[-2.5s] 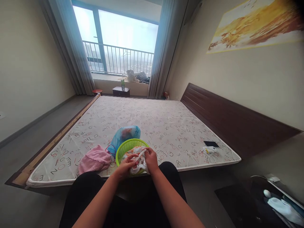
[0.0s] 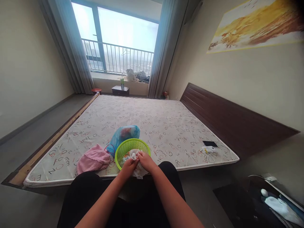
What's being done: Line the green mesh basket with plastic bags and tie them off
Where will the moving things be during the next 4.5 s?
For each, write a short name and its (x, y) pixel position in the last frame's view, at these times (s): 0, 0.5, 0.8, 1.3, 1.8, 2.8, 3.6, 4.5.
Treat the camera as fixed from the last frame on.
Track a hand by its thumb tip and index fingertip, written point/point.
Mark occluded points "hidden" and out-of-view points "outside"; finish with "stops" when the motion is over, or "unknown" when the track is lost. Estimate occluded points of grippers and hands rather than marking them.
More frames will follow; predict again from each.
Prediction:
left hand: (141, 159)/(137, 166) (139, 159)/(139, 160) (137, 157)/(136, 156) (135, 156)/(134, 156) (137, 157)/(135, 160) (141, 161)/(141, 161) stops
right hand: (138, 154)/(136, 157) (139, 158)/(139, 160) (140, 155)/(140, 155) (134, 164)/(133, 163) (135, 161)/(133, 159) (139, 165)/(138, 161) (139, 161)/(140, 161) (139, 160)/(138, 162)

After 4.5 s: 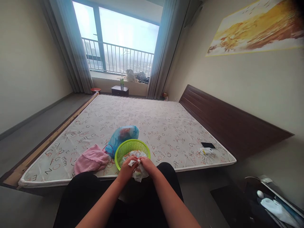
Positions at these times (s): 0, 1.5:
white plastic bag with scraps: (135, 163) (132, 153)
left hand: (138, 162)/(138, 163) (128, 154)/(128, 156)

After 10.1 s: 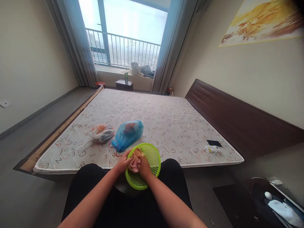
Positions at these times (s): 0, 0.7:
right hand: (139, 165)/(136, 157) (136, 172)/(133, 162)

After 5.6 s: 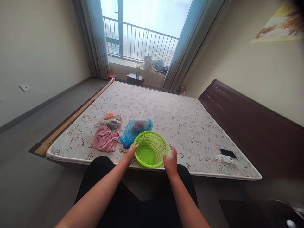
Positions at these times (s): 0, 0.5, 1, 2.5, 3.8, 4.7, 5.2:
green mesh basket: (151, 149) (163, 148) (168, 143) (165, 142) stops
blue plastic bag: (135, 130) (135, 130) (137, 131) (137, 145) (139, 153) stops
left hand: (139, 144)/(139, 144) (141, 147)/(141, 144) (127, 142)/(127, 141) (135, 161)/(135, 160) (139, 168)/(140, 165) (141, 170)/(141, 168) (141, 169)/(141, 168)
right hand: (165, 153)/(170, 146) (176, 155)/(179, 149) (175, 152)/(175, 152) (158, 159)/(154, 158) (142, 170)/(140, 168) (143, 172)/(141, 172) (143, 171)/(141, 171)

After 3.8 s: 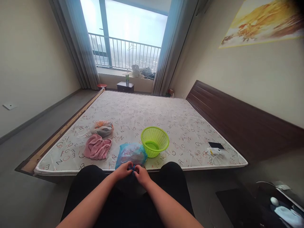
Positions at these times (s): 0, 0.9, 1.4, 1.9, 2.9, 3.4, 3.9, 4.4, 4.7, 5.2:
right hand: (135, 173)/(133, 170) (137, 174)/(135, 174) (136, 173)/(134, 173) (140, 170)/(138, 169) (135, 173)/(134, 173) (135, 174)/(134, 174) (135, 175)/(134, 175) (136, 174)/(135, 174) (137, 173)/(135, 172) (140, 168)/(139, 168)

